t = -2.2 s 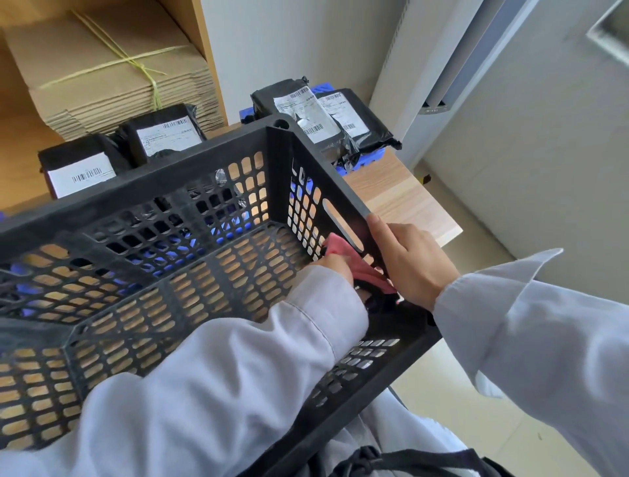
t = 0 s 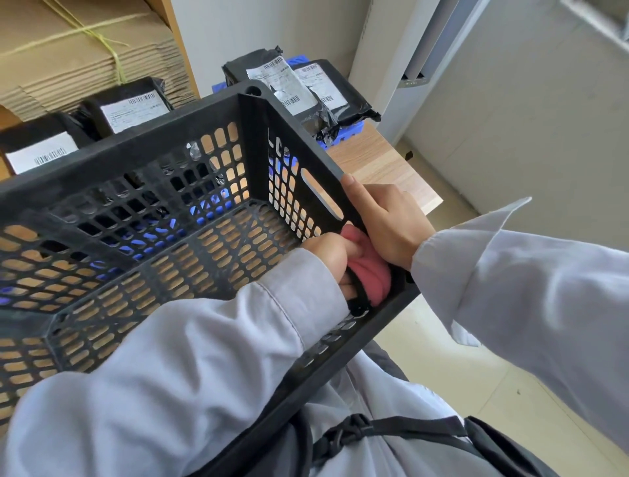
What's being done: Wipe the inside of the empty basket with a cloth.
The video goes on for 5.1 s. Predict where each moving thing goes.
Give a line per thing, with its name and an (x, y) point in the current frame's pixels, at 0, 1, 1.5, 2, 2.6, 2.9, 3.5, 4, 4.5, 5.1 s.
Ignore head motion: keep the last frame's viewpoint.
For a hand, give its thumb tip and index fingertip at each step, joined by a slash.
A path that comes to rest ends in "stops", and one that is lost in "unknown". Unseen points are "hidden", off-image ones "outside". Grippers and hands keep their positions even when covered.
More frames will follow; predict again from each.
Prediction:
black perforated plastic basket: (187, 268) (221, 259) (209, 249) (213, 257) (199, 256) (197, 253) (209, 253) (218, 243) (219, 253) (206, 256)
pink and grey cloth: (367, 268) (329, 315) (331, 299) (300, 292) (334, 302) (330, 305) (359, 282) (303, 301) (329, 308) (337, 321)
left hand: (360, 255)/(368, 247) (354, 283)/(330, 311) (346, 265)/(341, 262) (335, 266)/(307, 266) (342, 292)/(332, 316) (341, 278)/(329, 314) (374, 274)/(359, 318) (325, 266)/(318, 283) (331, 292)/(323, 312) (350, 294)/(354, 323)
right hand: (344, 175)/(376, 218) (352, 170)/(366, 221) (349, 170)/(363, 226) (408, 198)/(382, 219) (420, 243)/(388, 261) (420, 245)/(386, 263) stops

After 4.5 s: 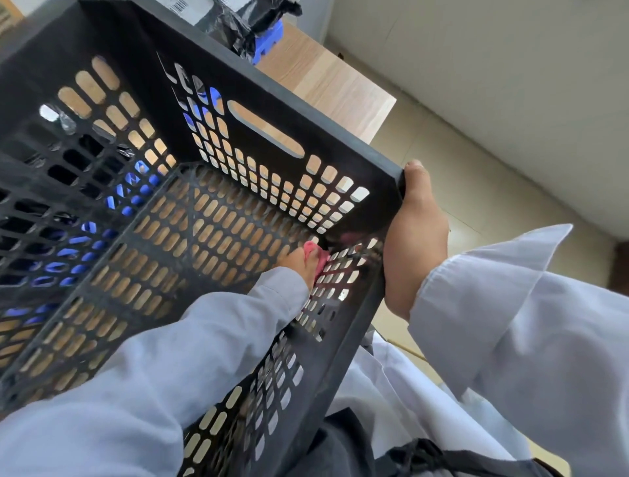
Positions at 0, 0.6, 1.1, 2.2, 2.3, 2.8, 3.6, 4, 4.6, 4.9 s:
black perforated plastic basket: (162, 256) (146, 266) (147, 272) (134, 297) (132, 300) (115, 427) (115, 427) (133, 375) (139, 382) (126, 391)
pink and grey cloth: (316, 258) (338, 278) (274, 306) (295, 344) (289, 336) (232, 269) (238, 330) (266, 333) (261, 372) (269, 390)
left hand: (313, 241)/(310, 263) (345, 245)/(355, 272) (281, 279)/(276, 295) (312, 290)/(317, 320) (302, 282)/(304, 310) (220, 239)/(214, 241) outside outside outside outside
right hand: (409, 161)/(373, 192) (409, 163)/(373, 196) (407, 163)/(374, 193) (416, 168)/(379, 195) (413, 168)/(380, 195) (206, 335)/(217, 236) (242, 329)/(232, 322) (252, 354)/(254, 334) (243, 414)/(271, 399) outside/(265, 439)

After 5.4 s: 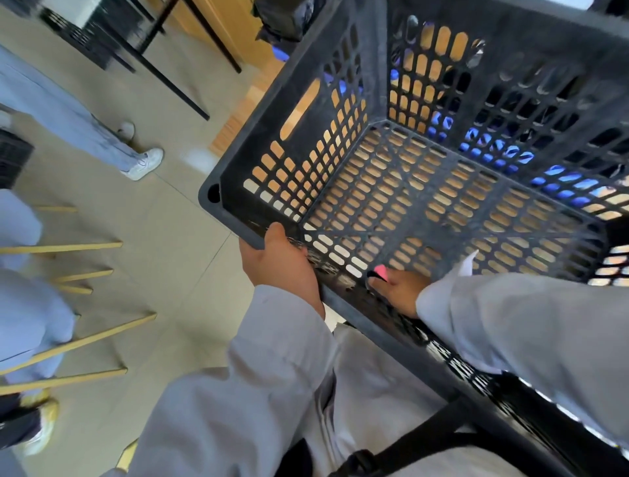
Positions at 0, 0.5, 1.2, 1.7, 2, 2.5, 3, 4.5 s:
black perforated plastic basket: (442, 216) (441, 212) (442, 201) (438, 211) (437, 210) (443, 213) (484, 239) (398, 237)
pink and grey cloth: (380, 279) (363, 273) (410, 273) (354, 261) (344, 258) (372, 285) (400, 224) (408, 200)
left hand: (271, 228)/(267, 222) (273, 229)/(271, 222) (273, 232)/(271, 225) (273, 232)/(277, 227) (275, 234)/(276, 232) (274, 224)/(274, 220) (272, 214)/(231, 221) (323, 204)/(351, 200)
right hand: (370, 276)/(374, 276) (348, 265)/(355, 285) (367, 232)/(371, 261) (346, 262)/(349, 251) (329, 255)/(331, 270) (326, 247)/(322, 263) (407, 186)/(376, 200) (381, 183)/(390, 177)

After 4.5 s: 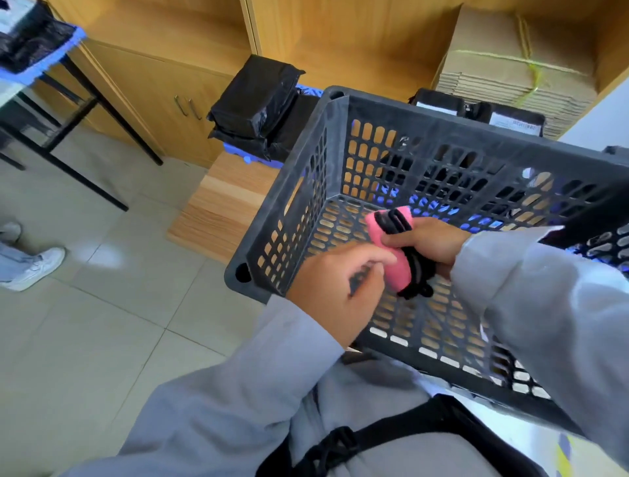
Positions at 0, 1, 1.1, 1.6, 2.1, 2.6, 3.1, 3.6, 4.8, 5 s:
black perforated plastic basket: (452, 275) (415, 246) (415, 245) (417, 245) (408, 239) (409, 238) (405, 232) (389, 235) (384, 225) (378, 227)
pink and grey cloth: (400, 253) (332, 326) (337, 328) (361, 324) (348, 314) (335, 327) (332, 287) (303, 317) (306, 308) (302, 313)
left hand: (374, 262)/(398, 255) (248, 255)/(264, 262) (246, 255)/(263, 262) (234, 264)/(255, 267) (234, 264)/(256, 267) (233, 265)/(254, 270) (234, 264)/(253, 268) (233, 265)/(253, 269) (218, 237)/(249, 234) (223, 249)/(244, 242)
right hand: (376, 243)/(377, 238) (312, 312)/(324, 322) (312, 313)/(322, 325) (320, 300)/(332, 317) (325, 294)/(331, 303) (298, 302)/(315, 318) (303, 263)/(310, 283) (288, 307)/(292, 313) (287, 293)/(289, 299) (288, 303)/(291, 305)

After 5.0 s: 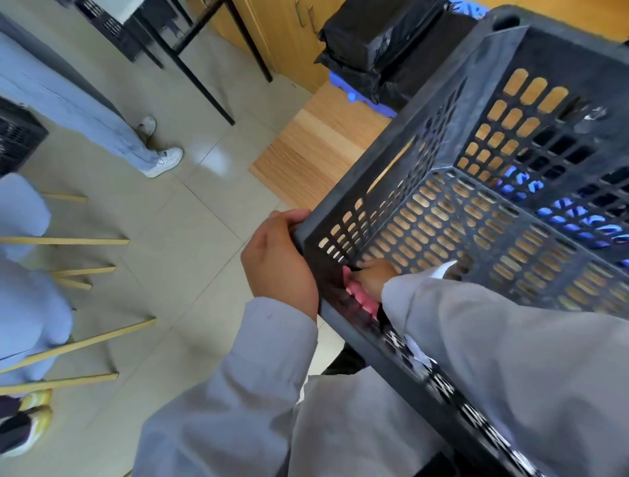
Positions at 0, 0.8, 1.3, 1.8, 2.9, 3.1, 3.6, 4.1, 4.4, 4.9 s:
black perforated plastic basket: (496, 261) (527, 279) (544, 283) (504, 267) (534, 308) (537, 309) (544, 275) (544, 271) (545, 279) (540, 269)
pink and grey cloth: (361, 292) (356, 298) (402, 265) (363, 259) (352, 220) (439, 190) (377, 239) (376, 227) (370, 212) (402, 249)
left hand: (287, 220)/(311, 218) (294, 229)/(318, 223) (345, 168)/(362, 208) (358, 153)/(370, 187) (351, 152)/(362, 190) (349, 147)/(366, 183) (396, 122)/(365, 162) (383, 126)/(366, 157) (388, 128)/(368, 166) (418, 102)/(395, 150)
right hand: (349, 277)/(352, 278) (312, 254)/(319, 270) (398, 268)/(402, 266) (355, 259)/(362, 257) (350, 219)/(344, 186) (430, 197)/(424, 181) (374, 237)/(378, 240) (382, 228)/(378, 205) (372, 213)/(373, 187) (410, 252)/(402, 240)

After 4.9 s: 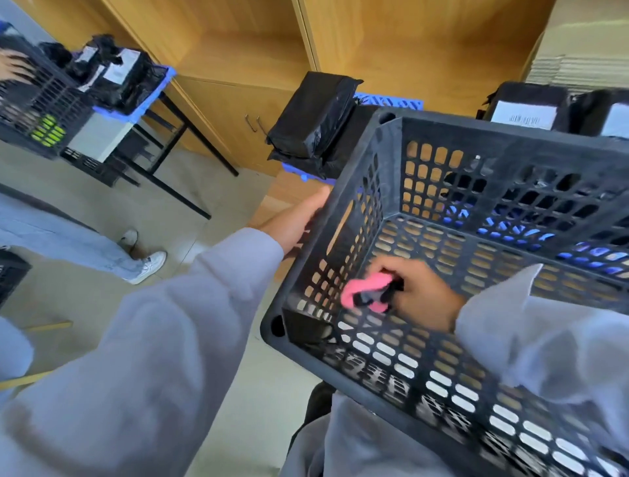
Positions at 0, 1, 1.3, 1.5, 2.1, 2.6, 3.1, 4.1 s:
pink and grey cloth: (371, 292) (365, 227) (354, 212) (346, 247) (389, 245) (382, 221) (379, 162) (385, 229)
left hand: (339, 182)/(339, 215) (342, 173)/(328, 200) (337, 175)/(334, 203) (342, 179)/(349, 208) (358, 155)/(338, 180) (358, 151)/(343, 179) (359, 152)/(341, 172) (356, 153)/(332, 179)
right hand: (379, 293)/(368, 285) (361, 222)/(362, 201) (351, 210)/(351, 186) (337, 250)/(340, 235) (387, 237)/(393, 235) (385, 211)/(386, 197) (377, 152)/(374, 134) (394, 210)/(397, 211)

